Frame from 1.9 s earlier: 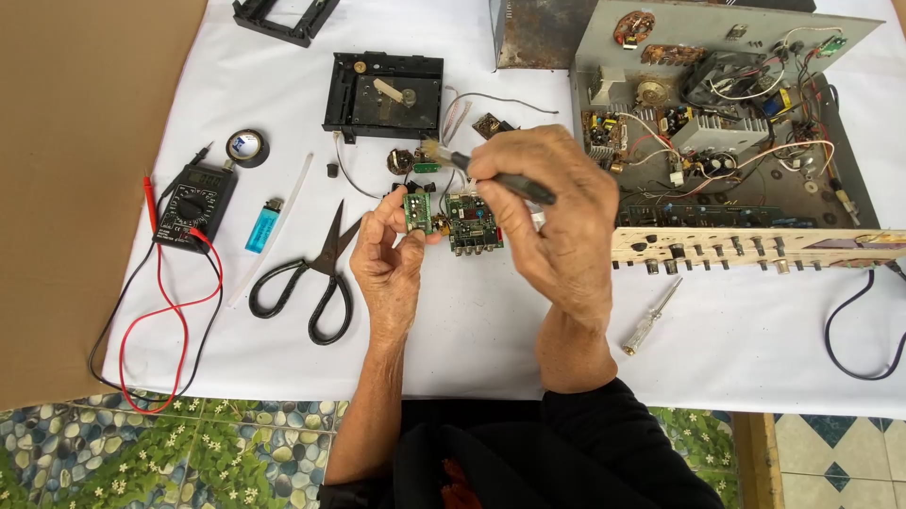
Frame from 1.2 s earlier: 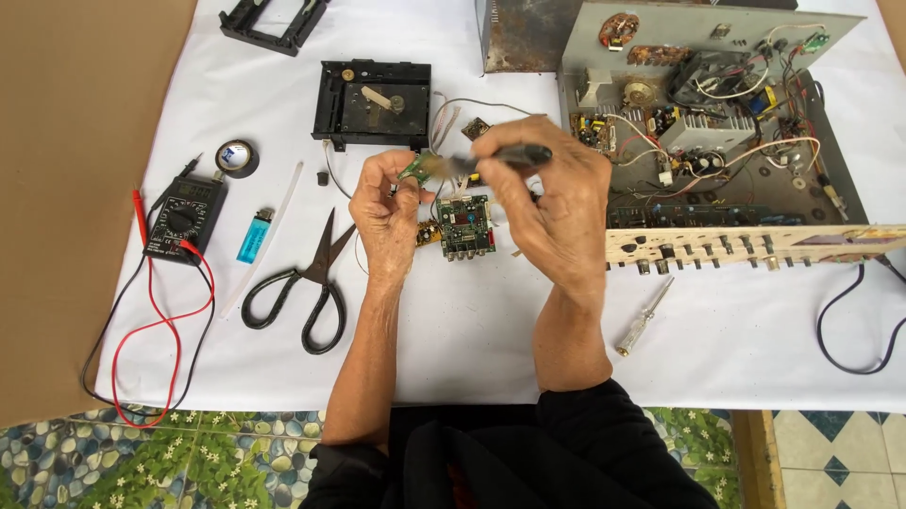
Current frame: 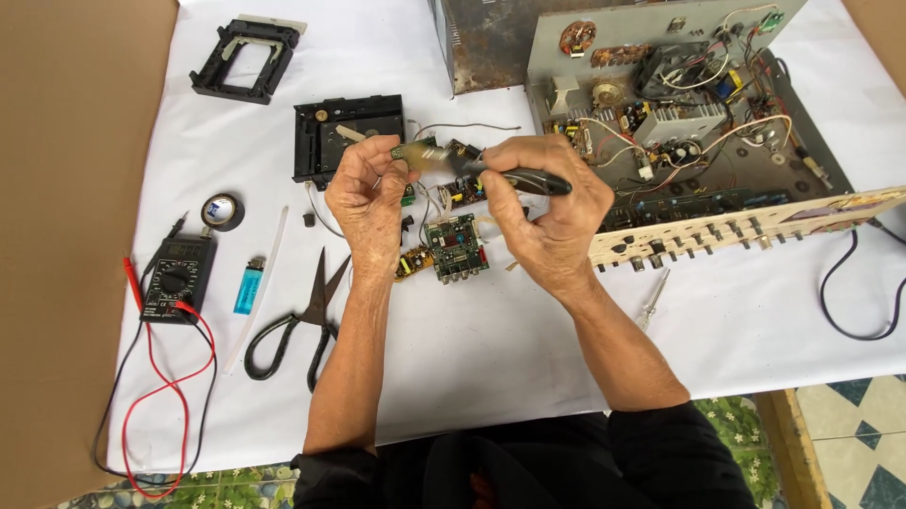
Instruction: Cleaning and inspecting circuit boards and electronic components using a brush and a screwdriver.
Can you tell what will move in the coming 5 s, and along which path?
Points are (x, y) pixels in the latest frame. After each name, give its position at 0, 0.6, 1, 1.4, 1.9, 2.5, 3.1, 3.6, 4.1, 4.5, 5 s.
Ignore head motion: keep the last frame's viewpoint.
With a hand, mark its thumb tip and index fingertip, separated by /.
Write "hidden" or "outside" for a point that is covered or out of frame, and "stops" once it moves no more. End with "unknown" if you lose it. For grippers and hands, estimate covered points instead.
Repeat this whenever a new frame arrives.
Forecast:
small green circuit board: (408, 151) (416, 158) (420, 164) (428, 179) (429, 198) (422, 205) (404, 212) (415, 257) (442, 283) (463, 305) (464, 297)
black-handled paintbrush: (484, 170) (493, 198) (478, 227) (465, 258) (490, 243) (522, 226) (516, 247) (468, 348) (478, 382) stops
left hand: (399, 162)/(392, 139) (404, 173)/(393, 154) (413, 180)/(401, 164) (417, 191)/(408, 176) (421, 205)/(414, 190) (412, 216)/(402, 195) (392, 222)/(382, 206) (411, 259)/(407, 224) (438, 281)/(439, 259) (447, 283)/(458, 269) (439, 306)/(470, 278)
right hand: (486, 166)/(495, 164) (505, 215)/(494, 212) (482, 240)/(479, 238) (476, 272)/(462, 271) (496, 238)/(493, 239) (535, 226)/(524, 224) (529, 240)/(519, 241) (474, 353)/(476, 358) (480, 330)/(476, 290) (443, 313)/(450, 280) (453, 324)/(461, 275)

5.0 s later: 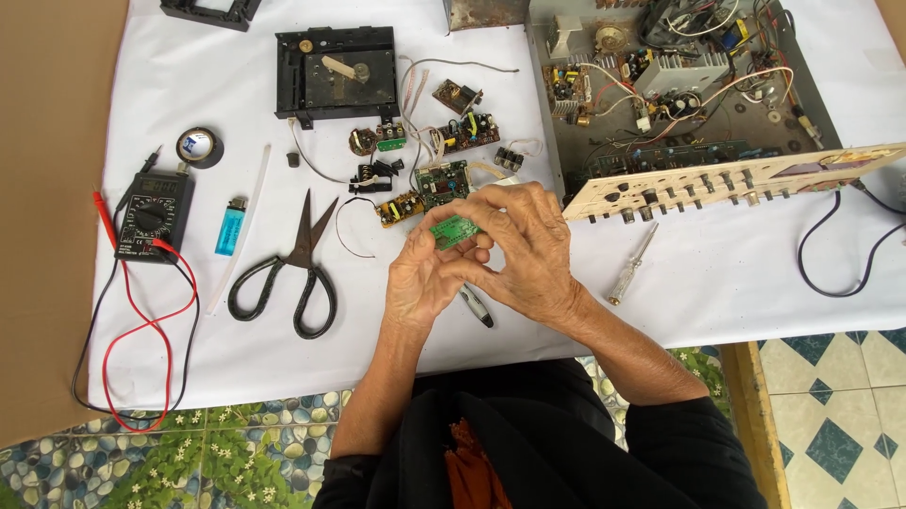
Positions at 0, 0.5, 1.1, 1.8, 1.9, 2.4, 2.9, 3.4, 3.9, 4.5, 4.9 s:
small green circuit board: (453, 230) (452, 227) (460, 228) (416, 200) (409, 193) (432, 199) (434, 201) (428, 201) stops
black-handled paintbrush: (471, 298) (471, 298) (471, 298) (468, 306) (506, 271) (516, 235) (514, 214) (497, 213) (479, 230) (470, 241) (434, 288)
left hand: (428, 241)/(459, 215) (417, 234)/(451, 203) (426, 241)/(459, 195) (387, 211)/(415, 174) (381, 207)/(405, 171) (409, 208)/(433, 176) (408, 215)/(433, 181) (400, 213)/(427, 180) (397, 213)/(421, 184) stops
right hand: (441, 255)/(451, 202) (546, 251)/(554, 237) (582, 298)/(579, 297) (473, 311)/(474, 308) (502, 278)/(500, 273) (507, 227)/(510, 227) (507, 196)/(507, 207) (491, 200)/(494, 207) (464, 213)/(476, 222) (481, 234)/(480, 235) (446, 276)/(448, 279)

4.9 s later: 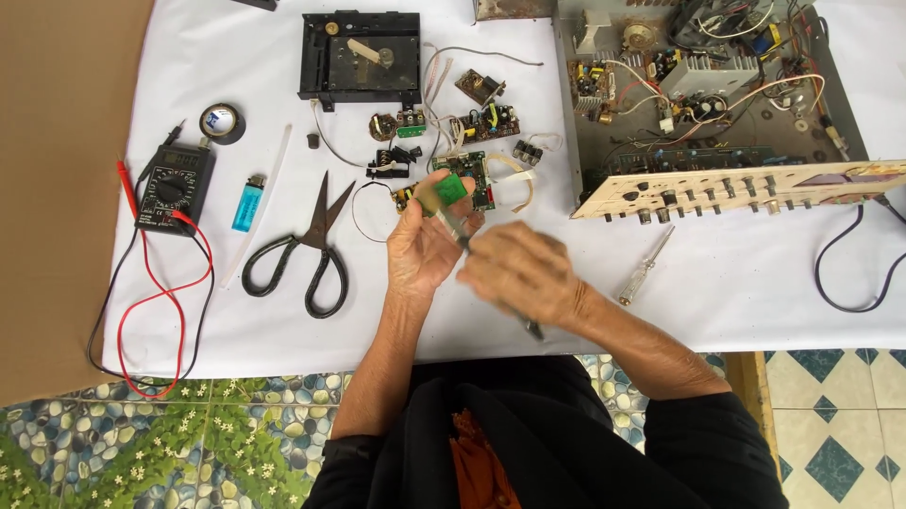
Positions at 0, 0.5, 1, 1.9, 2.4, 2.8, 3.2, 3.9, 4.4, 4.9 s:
small green circuit board: (443, 192) (440, 194) (435, 188) (438, 179) (435, 177) (448, 184) (456, 189) stops
black-handled paintbrush: (478, 262) (487, 280) (527, 229) (490, 221) (502, 212) (496, 232) (504, 235) (515, 231) (508, 245) (510, 254)
left hand: (412, 204)/(442, 172) (408, 205)/(439, 173) (406, 198)/(435, 167) (407, 186)/(437, 159) (408, 183)/(435, 155) (417, 185)/(449, 161) (432, 183)/(465, 164) (438, 189)/(469, 171) stops
right hand: (465, 264)/(467, 268) (466, 287)/(470, 286) (517, 234)/(515, 230) (466, 211)/(475, 220) (478, 206)/(490, 222) (471, 224)/(482, 236) (480, 229)/(489, 237) (487, 223)/(498, 232) (482, 232)/(490, 240) (482, 246)/(490, 255)

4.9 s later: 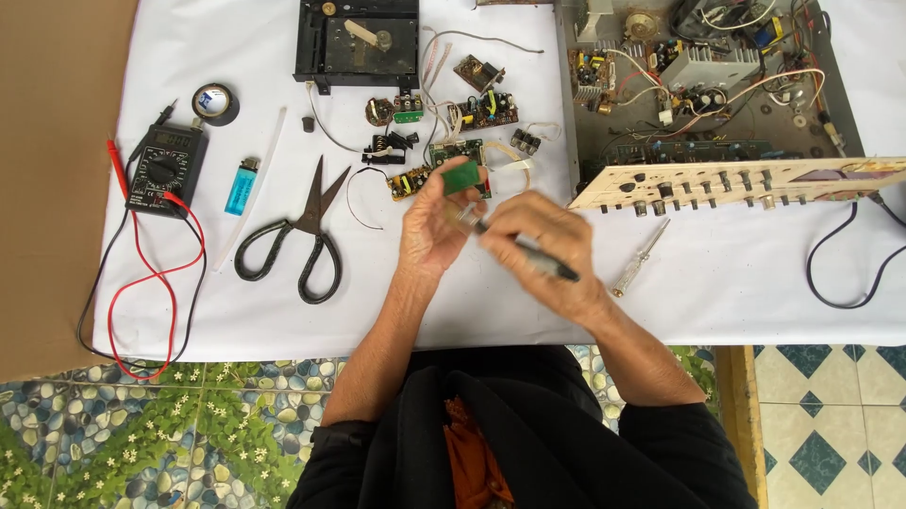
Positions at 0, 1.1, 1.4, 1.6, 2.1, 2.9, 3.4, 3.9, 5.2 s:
black-handled paintbrush: (507, 240) (542, 185) (529, 229) (541, 224) (556, 210) (554, 184) (536, 198) (535, 202) (532, 210)
left hand: (434, 173)/(461, 158) (439, 175)/(465, 158) (441, 179)/(467, 162) (451, 179)/(468, 163) (435, 182)/(456, 166) (457, 175)/(469, 150) (448, 178)/(463, 152) (431, 177)/(452, 153) (435, 185)/(456, 170)
right hand: (479, 233)/(487, 243) (518, 171)/(521, 185) (512, 218)/(510, 226) (550, 201)/(523, 218) (562, 194)/(535, 218) (552, 162)/(536, 179) (526, 182)/(522, 202) (523, 186)/(521, 199) (509, 195)/(512, 209)

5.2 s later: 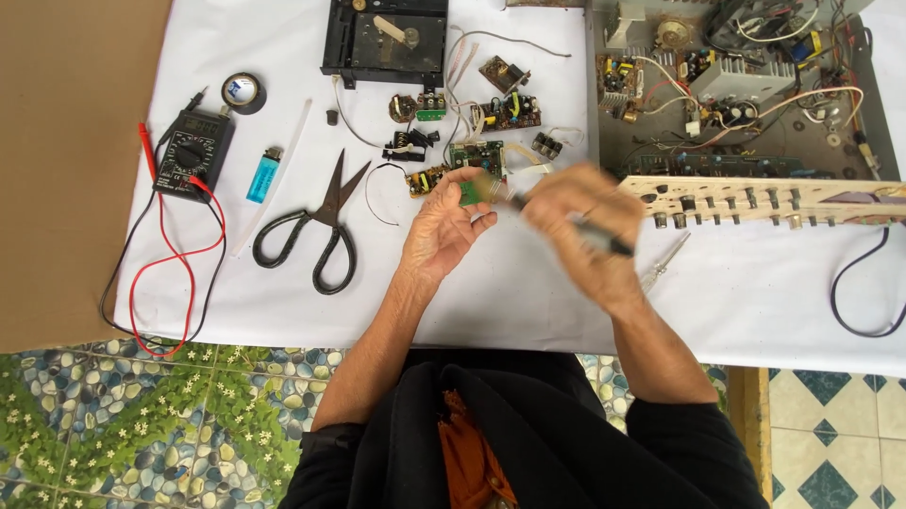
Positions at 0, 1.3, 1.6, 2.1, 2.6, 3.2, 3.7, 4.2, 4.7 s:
small green circuit board: (476, 189) (497, 191) (490, 187) (482, 183) (455, 163) (454, 165) (471, 174) stops
black-handled paintbrush: (549, 218) (549, 235) (569, 204) (561, 214) (563, 214) (598, 211) (548, 198) (543, 212) (562, 198)
left hand: (454, 186)/(475, 172) (474, 184)/(502, 169) (466, 185)/(488, 171) (459, 182)/(480, 170) (434, 164)/(451, 147) (434, 164)/(450, 149) (452, 172)/(470, 155) (451, 172)/(471, 156) (442, 170)/(465, 155)
right hand: (527, 202)/(530, 215) (529, 219)/(535, 238) (557, 182)/(552, 210) (547, 192)/(545, 216) (566, 194)/(550, 218) (625, 196)/(579, 207) (534, 190)/(531, 191) (525, 205)/(522, 209) (550, 188)/(541, 190)

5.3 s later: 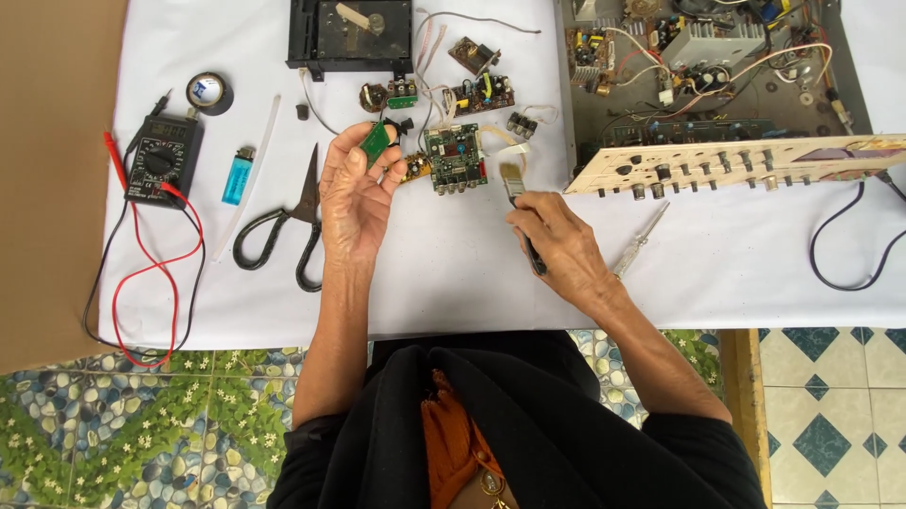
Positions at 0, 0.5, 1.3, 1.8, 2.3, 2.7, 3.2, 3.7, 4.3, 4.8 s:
small green circuit board: (374, 143) (374, 143) (386, 149) (444, 170) (478, 202) (489, 212) (489, 202) (488, 205) (500, 226) (493, 223)
black-handled paintbrush: (522, 218) (510, 251) (486, 226) (549, 228) (540, 229) stops
left hand: (358, 150)/(366, 127) (360, 152)/(367, 126) (372, 157)/(379, 134) (452, 189)/(427, 138) (486, 216)/(483, 173) (487, 228)/(498, 188) (490, 218)/(481, 184) (480, 212)/(481, 196) (490, 230)/(500, 213) (486, 226)/(488, 210)
right hand: (519, 223)/(511, 221) (502, 264)/(491, 253) (478, 227)/(470, 227) (551, 247)/(543, 239) (533, 226)/(523, 212) (503, 215)/(490, 201) (500, 211)/(495, 202) (511, 206)/(505, 204) (525, 218)/(524, 225) (704, 240)/(708, 255)

